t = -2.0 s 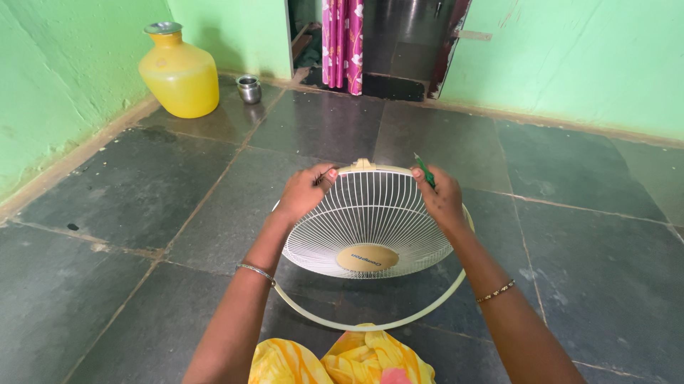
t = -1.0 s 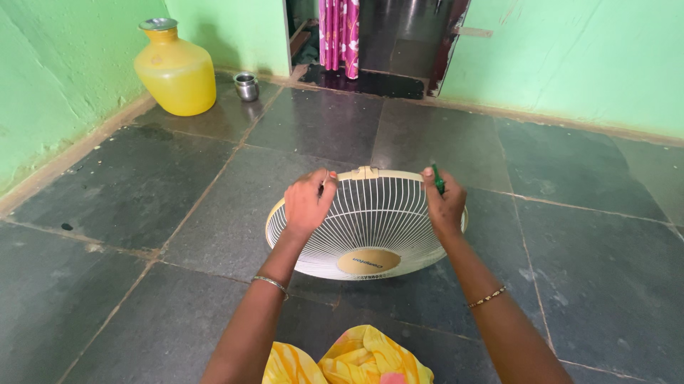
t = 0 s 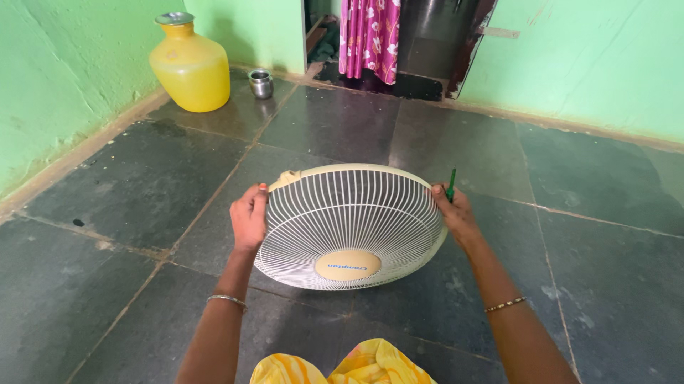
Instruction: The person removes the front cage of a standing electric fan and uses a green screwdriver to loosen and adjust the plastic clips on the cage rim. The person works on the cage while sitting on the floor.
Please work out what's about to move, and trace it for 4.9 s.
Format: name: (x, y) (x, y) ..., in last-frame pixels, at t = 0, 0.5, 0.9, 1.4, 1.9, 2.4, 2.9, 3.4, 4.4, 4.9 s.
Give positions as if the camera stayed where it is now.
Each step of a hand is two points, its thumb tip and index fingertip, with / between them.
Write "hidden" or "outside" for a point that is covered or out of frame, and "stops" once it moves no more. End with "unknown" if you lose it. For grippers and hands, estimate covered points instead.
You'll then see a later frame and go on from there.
white wire fan cage: (349, 228) (352, 229) (380, 238) (364, 245) (341, 233) (331, 231) (320, 227) (314, 228) (358, 251) (397, 253)
cream plastic rim ring: (349, 166) (351, 168) (376, 183) (368, 183) (344, 168) (334, 167) (321, 162) (314, 160) (360, 190) (404, 189)
green screwdriver: (451, 187) (440, 177) (436, 174) (400, 172) (439, 184) (416, 175) (425, 201) (422, 207) (386, 197) (487, 202)
left hand: (262, 186)/(263, 201) (250, 205)/(256, 208) (290, 182)/(293, 174) (386, 185)/(366, 184) (312, 171)/(299, 179) (286, 173)/(277, 187) (254, 173)/(247, 191) (244, 173)/(237, 192) (359, 191)/(344, 192) (402, 210)/(379, 176)
right hand: (435, 187)/(427, 193) (424, 180)/(422, 190) (421, 183)/(425, 187) (391, 183)/(392, 182) (422, 189)/(417, 190) (400, 181)/(397, 184) (410, 206)/(404, 205) (407, 210)/(400, 208) (384, 200)/(382, 184) (468, 208)/(466, 207)

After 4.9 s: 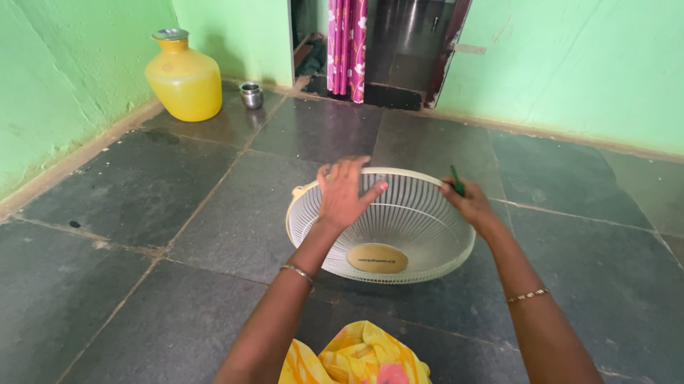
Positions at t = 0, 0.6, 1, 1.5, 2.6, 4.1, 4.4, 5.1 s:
white wire fan cage: (381, 227) (407, 228) (364, 236) (344, 241) (352, 250) (346, 255) stops
cream plastic rim ring: (385, 171) (409, 172) (364, 171) (353, 169) (350, 184) (334, 188) (329, 187) (325, 189)
green screwdriver: (456, 181) (516, 206) (474, 229) (449, 186) (368, 187) (350, 193) (344, 191) (341, 191)
left hand: (383, 185)/(362, 158) (354, 184)/(355, 195) (351, 175)/(338, 181) (349, 173)/(341, 164) (345, 188)/(348, 178) (328, 191)/(334, 179) (325, 190)/(330, 180) (323, 192)/(329, 184)
right hand: (440, 187)/(439, 187) (499, 206)/(492, 205) (460, 228)/(453, 228) (433, 186)/(438, 187) (381, 195)/(380, 183) (362, 200)/(360, 191) (355, 192)/(355, 191) (355, 201)/(352, 191)

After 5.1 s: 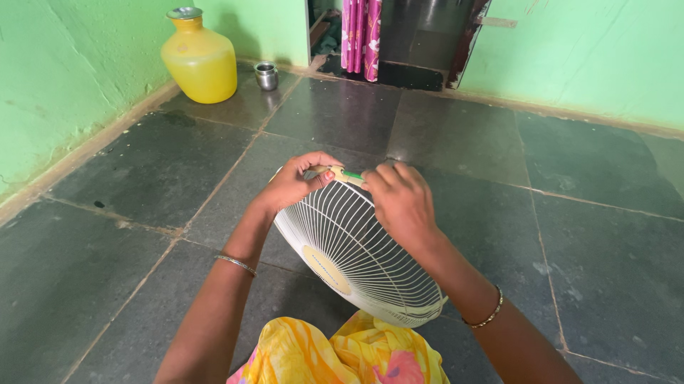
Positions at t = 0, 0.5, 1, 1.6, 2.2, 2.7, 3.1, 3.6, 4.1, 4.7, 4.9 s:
right hand: (368, 187)/(365, 176) (362, 175)/(370, 178) (374, 190)/(369, 175) (371, 178)/(378, 179) (377, 183)/(370, 170) (372, 186)/(371, 180) (369, 175)/(373, 183) (375, 189)/(376, 177) (368, 190)/(367, 178) stops

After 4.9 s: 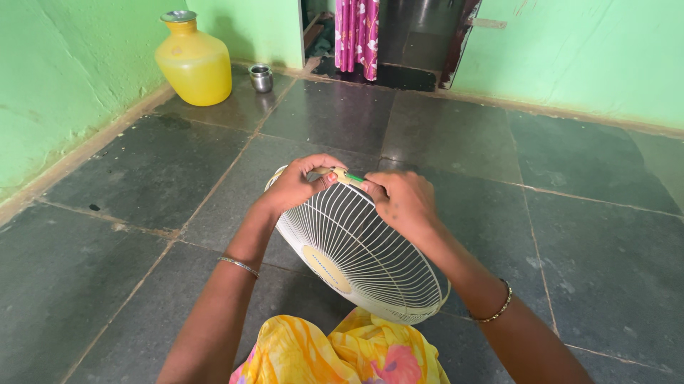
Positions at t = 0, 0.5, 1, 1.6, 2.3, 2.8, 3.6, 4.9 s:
white wire fan cage: (356, 245) (358, 238) (366, 233) (370, 227) (374, 226) (380, 220) (379, 221) (394, 221)
cream plastic rim ring: (341, 175) (350, 170) (376, 167) (369, 165) (373, 161) (378, 155) (375, 159) (389, 152)
green screwdriver: (356, 179) (369, 173) (399, 156) (419, 153) (436, 151) (459, 150) (452, 161) (484, 164)
left hand: (339, 180)/(345, 171) (347, 172)/(352, 162) (374, 175)/(370, 160) (322, 174)/(322, 170) (316, 178)/(322, 185) (303, 188)/(311, 192) (295, 195)/(300, 205) (299, 215)/(307, 217)
right hand: (366, 183)/(363, 178) (378, 178)/(378, 172) (402, 165)/(409, 161) (421, 162)/(425, 157) (439, 161)/(441, 167) (460, 156)/(460, 166) (441, 165)/(444, 173) (475, 166)/(470, 174)

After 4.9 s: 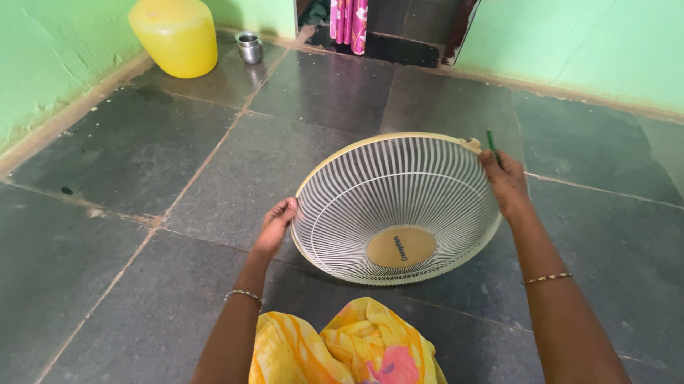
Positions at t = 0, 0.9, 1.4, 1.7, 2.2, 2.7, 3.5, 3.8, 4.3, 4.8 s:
white wire fan cage: (395, 209) (410, 243) (403, 275) (400, 282) (404, 280) (424, 283) (421, 261) (425, 240) (410, 229) (379, 208)
cream plastic rim ring: (391, 135) (404, 129) (396, 169) (390, 179) (396, 182) (412, 184) (400, 157) (339, 233) (394, 229) (390, 183)
green screwdriver: (494, 149) (521, 183) (503, 226) (496, 231) (502, 238) (534, 259) (527, 251) (520, 250) (507, 216) (412, 204)
left hand: (294, 202)/(303, 203) (310, 169)/(313, 185) (317, 201)/(322, 210) (319, 210)/(327, 215) (314, 231)/(322, 236) (325, 257)/(330, 256) (325, 215)/(334, 210) (345, 175)/(356, 169) (384, 154)/(385, 149) (380, 143)/(367, 133)
right hand: (485, 152)/(478, 160) (517, 183)/(505, 203) (500, 226)/(491, 242) (491, 233)/(486, 244) (497, 238)/(493, 247) (524, 246)/(518, 262) (522, 248)/(506, 260) (513, 244)/(491, 249) (492, 220)/(496, 207) (391, 212)/(409, 191)

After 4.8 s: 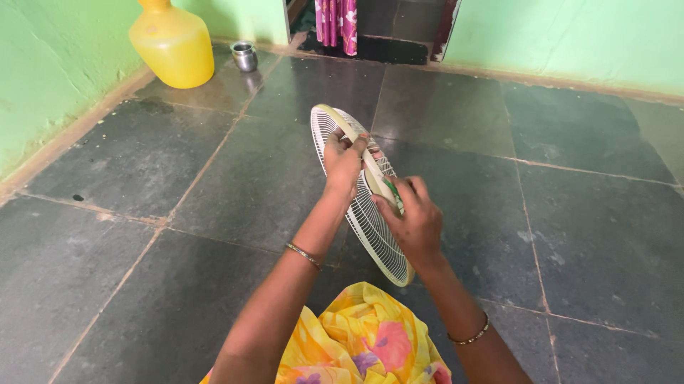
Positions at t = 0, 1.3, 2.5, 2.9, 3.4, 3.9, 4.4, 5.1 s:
white wire fan cage: (364, 196) (379, 186) (412, 230) (410, 234) (404, 237) (398, 233) (395, 237) (293, 214)
cream plastic rim ring: (374, 172) (398, 131) (439, 114) (420, 116) (406, 118) (392, 114) (381, 115) (224, 73)
green screwdriver: (392, 189) (446, 175) (518, 149) (508, 150) (500, 152) (489, 151) (483, 152) (394, 130)
left hand: (364, 135)/(353, 127) (355, 130)/(364, 113) (381, 120)/(384, 113) (360, 130)/(365, 117) (312, 153)/(314, 143) (283, 192)/(278, 185) (275, 231)/(270, 227) (134, 219)/(139, 221)
right hand: (374, 198)/(390, 177) (442, 170)/(446, 160) (504, 148)/(505, 137) (497, 148)/(498, 138) (494, 151)/(496, 142) (492, 151)/(491, 142) (488, 155)/(487, 147) (373, 122)/(381, 114)

